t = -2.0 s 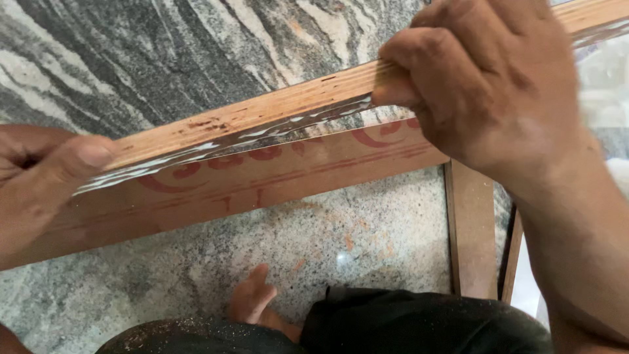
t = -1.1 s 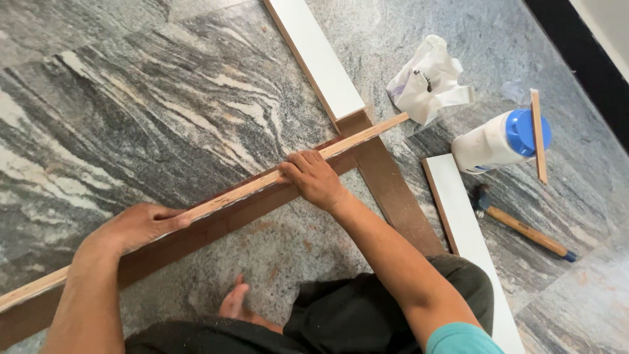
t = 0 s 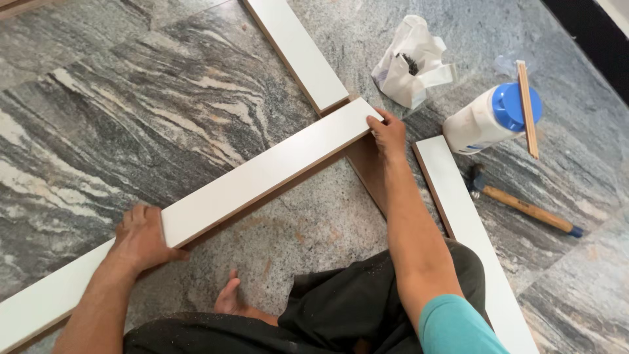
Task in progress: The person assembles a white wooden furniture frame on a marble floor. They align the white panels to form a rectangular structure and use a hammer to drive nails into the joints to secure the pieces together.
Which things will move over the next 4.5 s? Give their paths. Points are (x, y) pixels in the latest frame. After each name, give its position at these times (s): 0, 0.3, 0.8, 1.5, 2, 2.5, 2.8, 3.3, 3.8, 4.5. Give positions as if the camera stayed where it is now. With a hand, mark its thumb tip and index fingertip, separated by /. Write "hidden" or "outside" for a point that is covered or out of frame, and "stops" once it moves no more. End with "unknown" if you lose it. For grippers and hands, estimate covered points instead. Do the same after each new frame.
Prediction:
long white laminated plank: (189, 216) (188, 218) (192, 219) (193, 220) (190, 221) (192, 219) (206, 205) stops
left hand: (187, 263)/(156, 216) (186, 260)/(149, 213) (184, 256)/(158, 219) (184, 264)/(156, 222) (182, 263)/(156, 223) (328, 178)/(305, 129) (332, 161)/(316, 126) stops
right hand: (369, 119)/(373, 111) (362, 129)/(363, 120) (360, 131)/(364, 122) (357, 130)/(361, 121) (357, 131)/(359, 122) (355, 136)/(359, 124) (354, 136)/(358, 124) (355, 133)/(357, 122) (352, 135)/(358, 136) (352, 135)/(359, 139)

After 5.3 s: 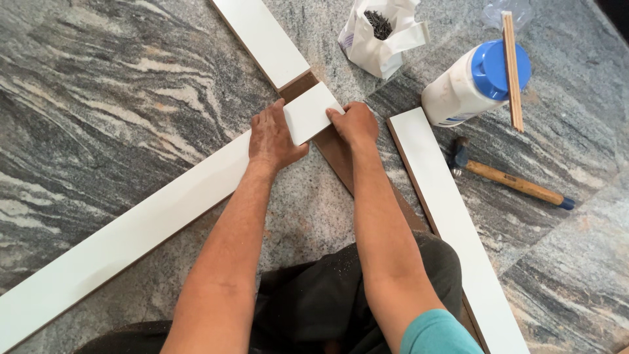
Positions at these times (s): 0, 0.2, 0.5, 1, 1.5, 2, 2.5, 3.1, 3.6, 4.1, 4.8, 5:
left hand: (303, 147)/(281, 100) (302, 145)/(281, 103) (302, 146)/(282, 105) (304, 146)/(282, 101) (305, 146)/(285, 103) (312, 144)/(291, 105) stops
right hand: (327, 111)/(341, 115) (328, 111)/(341, 115) (328, 112)/(341, 114) (329, 111)/(343, 111) (330, 110)/(343, 110) (330, 110)/(344, 110) (332, 111)/(344, 109) (332, 112)/(341, 109) (332, 111)/(338, 102) (331, 112)/(337, 106) (333, 111)/(339, 108) (329, 113)/(338, 112)

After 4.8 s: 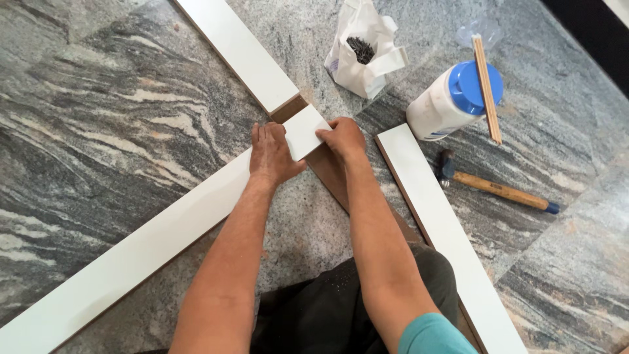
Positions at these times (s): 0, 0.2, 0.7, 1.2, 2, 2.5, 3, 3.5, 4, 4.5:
long white laminated plank: (151, 238) (154, 238) (166, 236) (165, 235) (152, 251) (171, 248) stops
wooden-handled ball-peen hammer: (496, 188) (496, 188) (496, 188) (496, 188) (496, 188) (496, 188) (496, 188) (519, 196) (542, 242) (477, 162)
small metal nail: hidden hidden hidden hidden hidden (319, 207) (290, 219) (294, 178) (285, 139) (283, 144)
left hand: (303, 163)/(279, 130) (303, 164)/(279, 132) (307, 158)/(278, 128) (306, 157)/(279, 129) (303, 175)/(269, 133) (320, 212)/(315, 201) (285, 215)/(285, 216) (292, 177)/(292, 173) (293, 138)/(291, 137) (293, 141)/(290, 140)
right hand: (319, 133)/(325, 130) (316, 135)/(324, 134) (375, 51)/(370, 47) (364, 50)/(367, 49) (320, 213)/(321, 214) (319, 216)/(324, 210) (417, 178)/(429, 171) (507, 195)/(513, 191) (532, 250)/(542, 246) (465, 176)/(464, 173)

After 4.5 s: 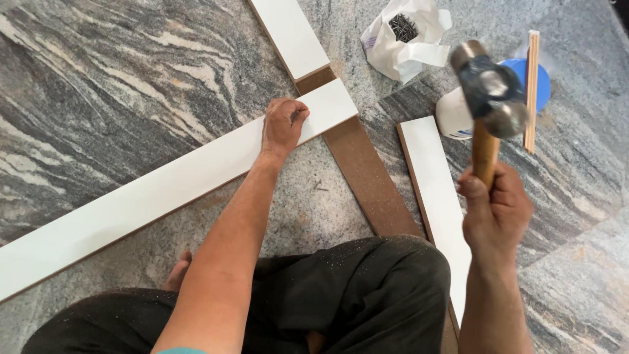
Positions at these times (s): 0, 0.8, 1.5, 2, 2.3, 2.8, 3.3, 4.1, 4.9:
wooden-handled ball-peen hammer: (484, 163) (414, 147) (390, 145) (388, 146) (387, 143) (374, 144) (362, 145) (349, 141) (359, 136)
left hand: (306, 113)/(304, 111) (303, 115)/(300, 113) (304, 115)/(304, 113) (302, 116)/(307, 112) (304, 119)/(310, 114) (303, 120)/(297, 90) (303, 119)/(305, 100) (301, 123)/(287, 87) (300, 122)/(287, 87)
right hand: (468, 174)/(469, 172) (406, 160)/(415, 146) (386, 160)/(393, 147) (385, 159)/(394, 145) (384, 156)/(393, 142) (378, 167)/(380, 142) (368, 166)/(370, 141) (357, 163)/(350, 133) (364, 160)/(364, 130)

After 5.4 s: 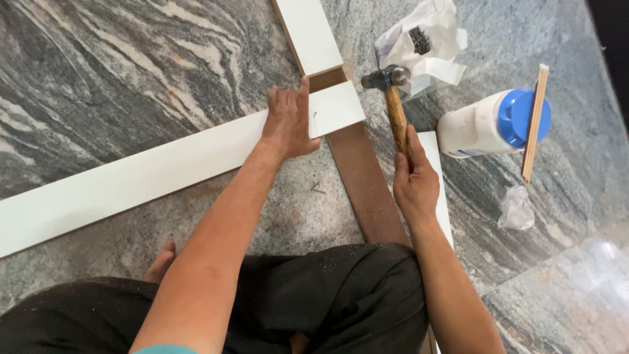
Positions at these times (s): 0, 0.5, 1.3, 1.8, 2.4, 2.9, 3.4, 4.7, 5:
wooden-handled ball-peen hammer: (402, 139) (417, 148) (376, 148) (414, 142) (409, 155) (384, 202) stops
left hand: (316, 143)/(301, 78) (318, 140)/(296, 81) (318, 148)/(297, 91) (321, 153)/(298, 96) (317, 150)/(298, 93) (316, 140)/(296, 88) (317, 140)/(296, 85) (317, 137)/(304, 83) (316, 138)/(304, 88)
right hand: (398, 157)/(411, 126) (410, 170)/(426, 138) (379, 174)/(385, 145) (407, 170)/(425, 142) (396, 165)/(408, 137) (384, 208)/(381, 187) (348, 107)/(349, 109) (354, 109)/(357, 105) (355, 107)/(358, 107)

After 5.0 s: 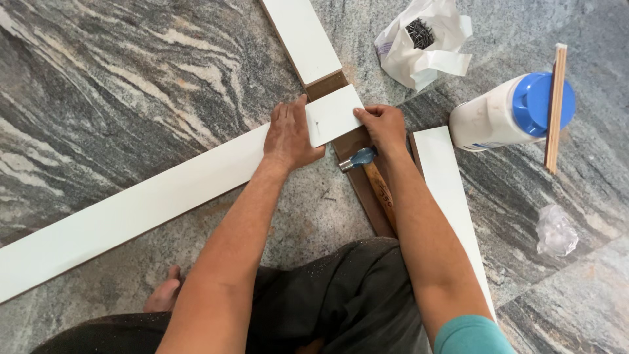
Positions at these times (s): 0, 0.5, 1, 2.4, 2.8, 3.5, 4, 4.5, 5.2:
wooden-handled ball-peen hammer: (387, 207) (387, 207) (389, 204) (368, 154) (367, 155) (394, 144) (389, 153) (399, 141) (413, 146)
left hand: (319, 145)/(303, 96) (318, 142)/(302, 94) (319, 139)/(300, 95) (322, 139)/(295, 74) (322, 141)/(295, 79) (324, 150)/(298, 93) (323, 154)/(302, 93) (327, 147)/(311, 84) (298, 165)/(276, 97)
right hand: (357, 111)/(361, 111) (356, 109)/(363, 113) (382, 208)/(403, 191) (375, 170)/(378, 143) (376, 165)/(383, 135) (398, 170)/(410, 139) (387, 169)/(400, 138) (388, 160)/(413, 135) (397, 161)/(424, 141)

